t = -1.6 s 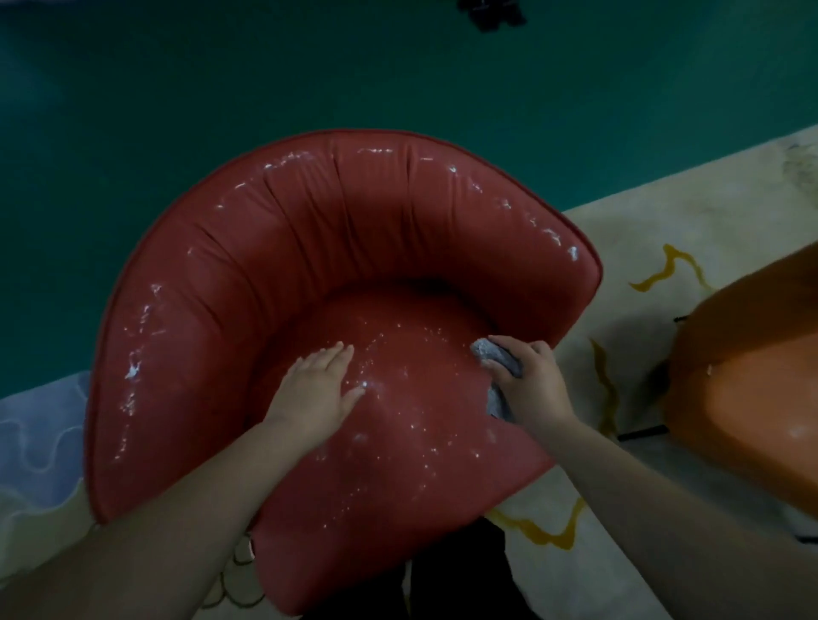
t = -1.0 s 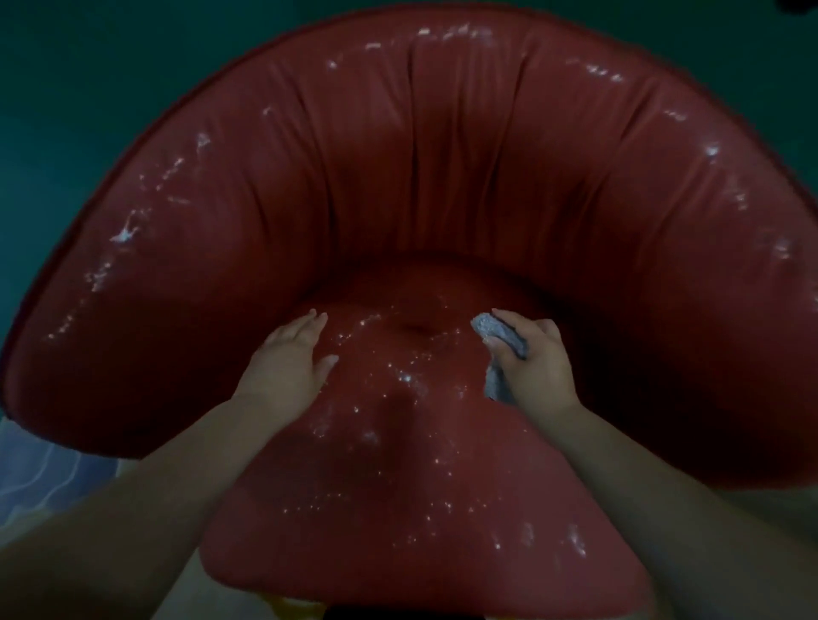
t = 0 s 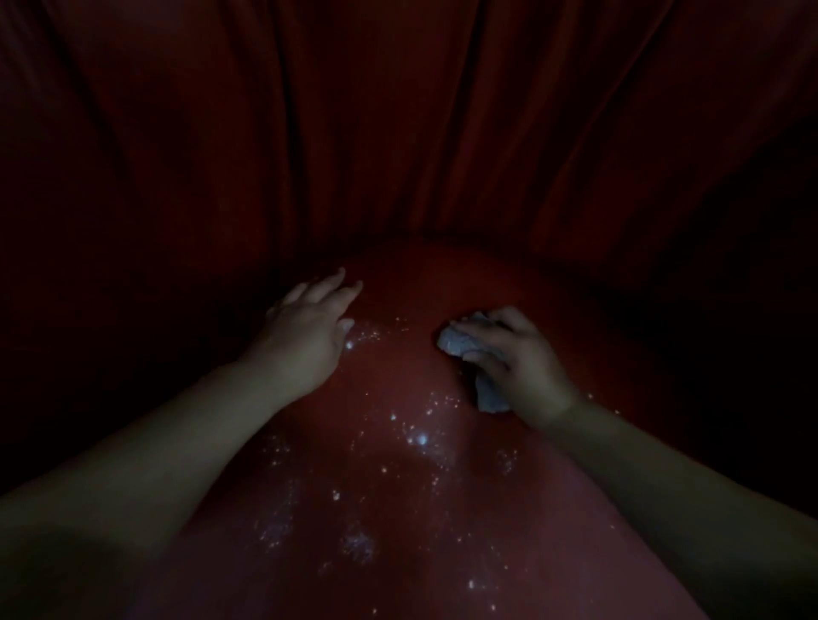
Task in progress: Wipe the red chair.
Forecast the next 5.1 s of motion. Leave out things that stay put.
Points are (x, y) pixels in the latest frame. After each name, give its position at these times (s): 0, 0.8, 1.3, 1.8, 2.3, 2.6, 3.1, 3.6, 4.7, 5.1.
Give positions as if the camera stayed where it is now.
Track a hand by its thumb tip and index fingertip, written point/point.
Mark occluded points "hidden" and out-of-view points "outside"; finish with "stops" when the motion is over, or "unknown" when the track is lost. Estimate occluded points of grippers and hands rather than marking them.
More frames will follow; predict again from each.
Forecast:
small gray-blue cloth: (473, 352) (408, 351) (386, 369) (358, 375) (335, 349) (325, 420) (297, 449) (305, 455) (458, 415) (487, 431)
left hand: (351, 312)/(359, 272) (306, 344)/(325, 306) (277, 369)/(293, 326) (248, 386)/(260, 341) (230, 418)/(233, 366) (224, 423)/(227, 368) (220, 452)/(211, 390) (219, 456)/(214, 395) (392, 393)/(377, 328) (428, 393)/(415, 326)
right hand: (468, 352)/(456, 322) (404, 352)/(390, 329) (384, 367)/(369, 339) (359, 356)/(327, 373) (334, 341)/(308, 320) (328, 411)/(305, 408) (287, 445)/(268, 475) (306, 435)/(270, 435) (453, 425)/(453, 414) (470, 438)/(481, 434)

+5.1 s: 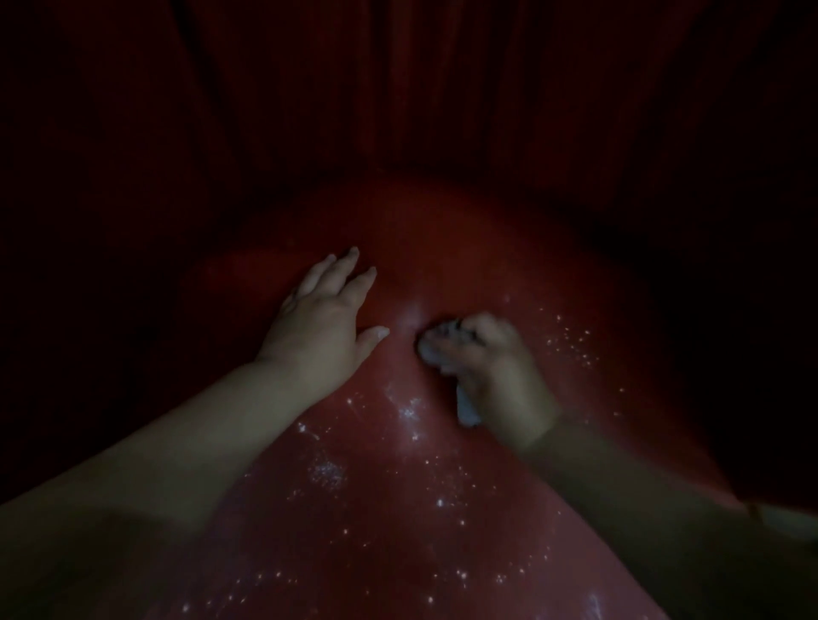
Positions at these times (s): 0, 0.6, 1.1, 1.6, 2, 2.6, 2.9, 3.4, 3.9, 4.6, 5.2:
small gray-blue cloth: (451, 359) (519, 341) (557, 306) (606, 322) (613, 370) (588, 449) (621, 467) (626, 510) (621, 568) (656, 598) (541, 581)
left hand: (388, 324)/(372, 258) (447, 327)/(440, 259) (483, 329)/(479, 258) (491, 347)/(495, 273) (509, 358)/(521, 287) (512, 410)/(544, 338) (507, 435)/(538, 359) (511, 444)/(539, 379) (557, 486)/(593, 434) (567, 485)/(600, 434) (470, 398)/(498, 357)
right hand: (433, 367)/(446, 363) (509, 350)/(510, 347) (563, 298)/(550, 290) (616, 332)/(602, 299) (627, 377)/(618, 347) (590, 454)/(587, 423) (636, 478)/(636, 430) (626, 505)/(624, 485) (606, 564)/(602, 546) (656, 609)/(668, 578) (521, 564)/(526, 551)

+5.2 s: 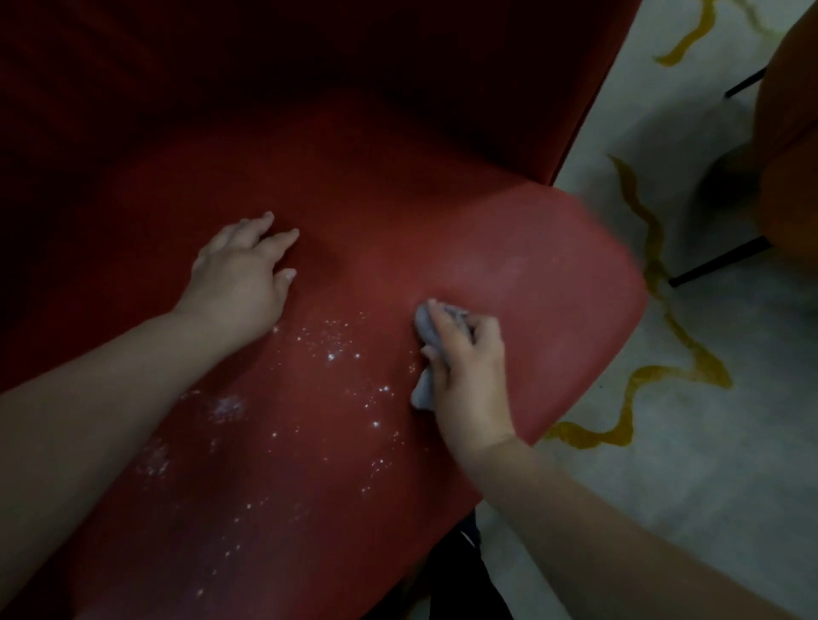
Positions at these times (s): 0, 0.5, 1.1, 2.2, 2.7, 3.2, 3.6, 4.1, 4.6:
small gray-blue cloth: (435, 341) (355, 367) (305, 271) (224, 355) (211, 412) (183, 444) (171, 467) (186, 485) (160, 493)
left hand: (292, 267)/(292, 223) (221, 282)/(245, 242) (165, 283)/(174, 240) (95, 385)/(88, 333) (79, 469)/(42, 403) (110, 498)/(44, 445) (122, 506)/(54, 455) (122, 531)/(61, 480) (119, 535)/(59, 487)
right hand: (419, 346)/(404, 330) (324, 378)/(352, 369) (291, 285)/(284, 289) (236, 346)/(188, 331) (199, 413)/(189, 407) (171, 455)/(158, 455) (171, 468)/(131, 467) (214, 496)/(145, 488) (173, 481)/(107, 489)

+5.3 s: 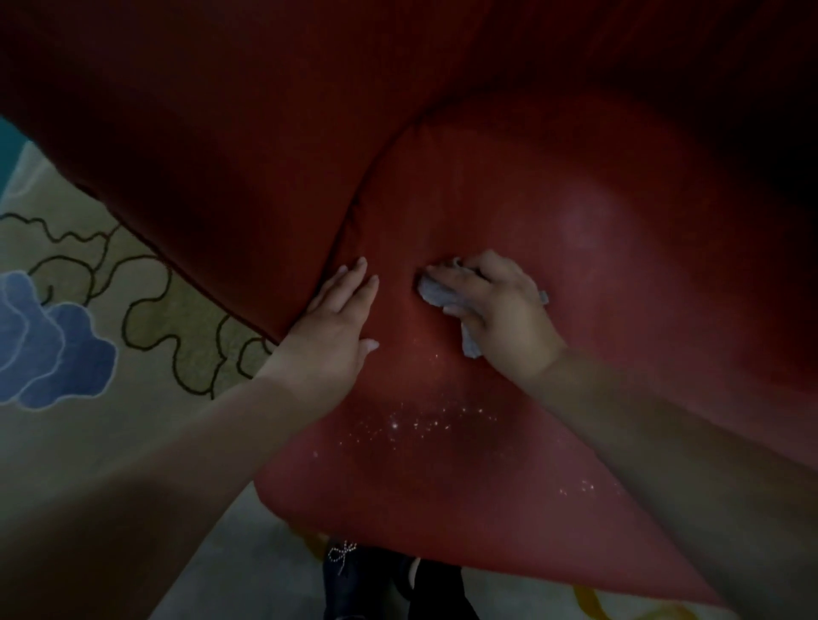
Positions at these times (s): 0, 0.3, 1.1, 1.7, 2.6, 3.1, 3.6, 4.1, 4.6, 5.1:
small gray-blue cloth: (452, 297) (447, 358) (562, 366) (612, 438) (522, 429) (453, 401) (400, 410) (411, 369) (397, 376) (380, 414)
left hand: (380, 333)/(378, 263) (363, 360)/(362, 289) (384, 342)/(406, 284) (389, 355)/(409, 297) (388, 362)/(408, 306) (353, 378)/(372, 321) (318, 396)/(334, 335) (294, 439)/(302, 365) (283, 472)/(286, 379) (284, 496)/(282, 384)
right hand: (448, 299)/(433, 265) (443, 365)/(421, 326) (571, 372)/(568, 330) (612, 439)/(629, 398) (518, 441)/(539, 395) (454, 407)/(458, 362) (408, 413)/(391, 369) (421, 377)/(405, 328) (395, 380)/(388, 335) (396, 422)/(356, 394)

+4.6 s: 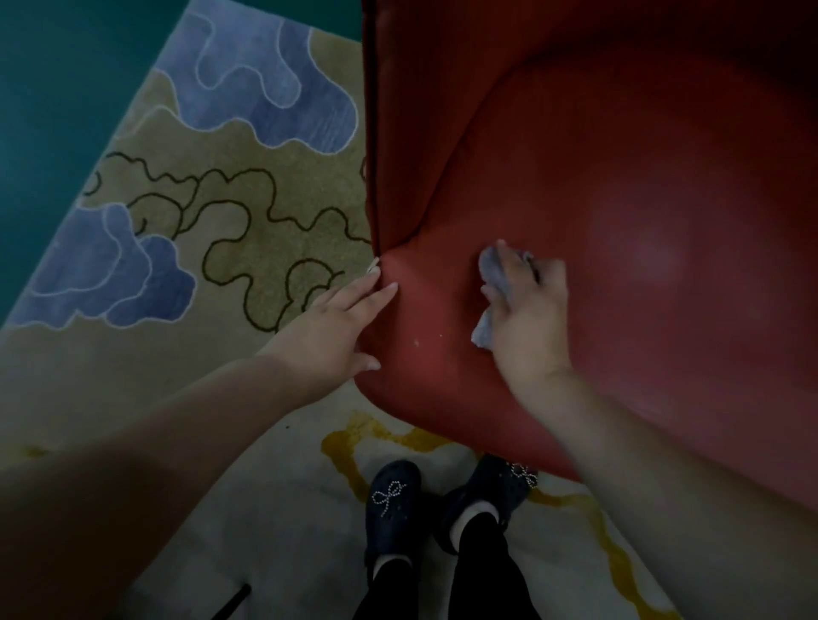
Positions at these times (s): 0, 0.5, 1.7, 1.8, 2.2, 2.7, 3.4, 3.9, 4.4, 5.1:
small gray-blue cloth: (498, 281) (478, 315) (574, 292) (564, 272) (656, 242) (680, 240) outside outside hidden outside
left hand: (381, 362)/(394, 275) (380, 383)/(390, 280) (423, 366)/(428, 266) (440, 355)/(444, 255) (497, 325)/(499, 229) (533, 275)/(529, 187) outside unknown
right hand: (496, 285)/(495, 242) (492, 325)/(459, 294) (577, 298)/(563, 269) (562, 290)/(542, 251) (661, 216)/(685, 232) (674, 254)/(679, 216) outside unknown

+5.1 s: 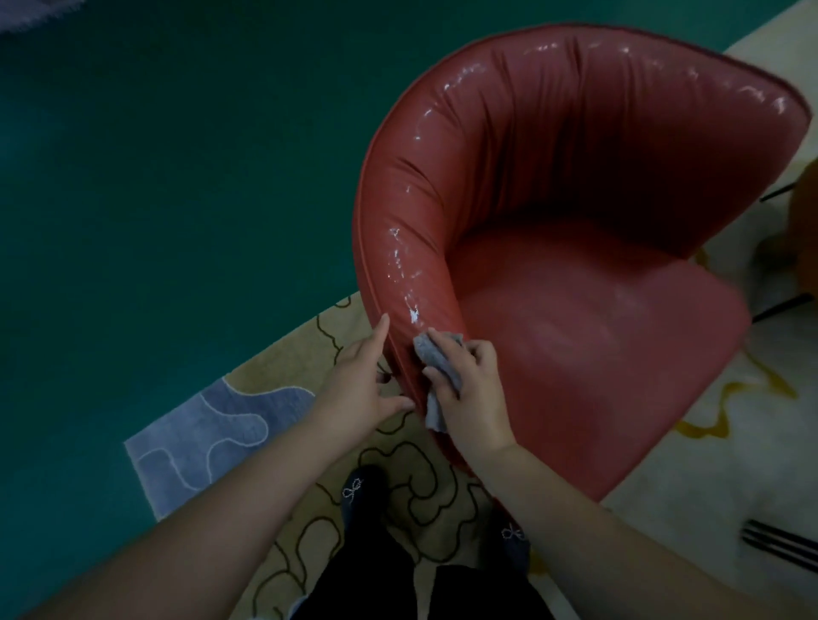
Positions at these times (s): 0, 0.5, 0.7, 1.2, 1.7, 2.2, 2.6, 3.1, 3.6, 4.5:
small gray-blue cloth: (437, 366) (459, 332) (436, 340) (411, 309) (410, 290) (408, 262) (401, 241) (405, 224) (407, 183) (426, 138)
left hand: (417, 404)/(384, 309) (402, 381)/(373, 281) (403, 374)/(370, 277) (398, 352)/(359, 258) (398, 351)/(358, 255) (395, 327)/(353, 235) (394, 325)/(355, 234) (387, 286)/(354, 203) (382, 245)/(357, 163) (388, 175)/(392, 99)
right hand: (431, 370)/(430, 328) (459, 322)/(474, 293) (437, 330)/(449, 297) (410, 306)/(408, 270) (410, 292)/(402, 258) (405, 258)/(400, 230) (398, 243)/(390, 214) (403, 226)/(395, 199) (402, 180)/(401, 156) (421, 136)/(428, 117)

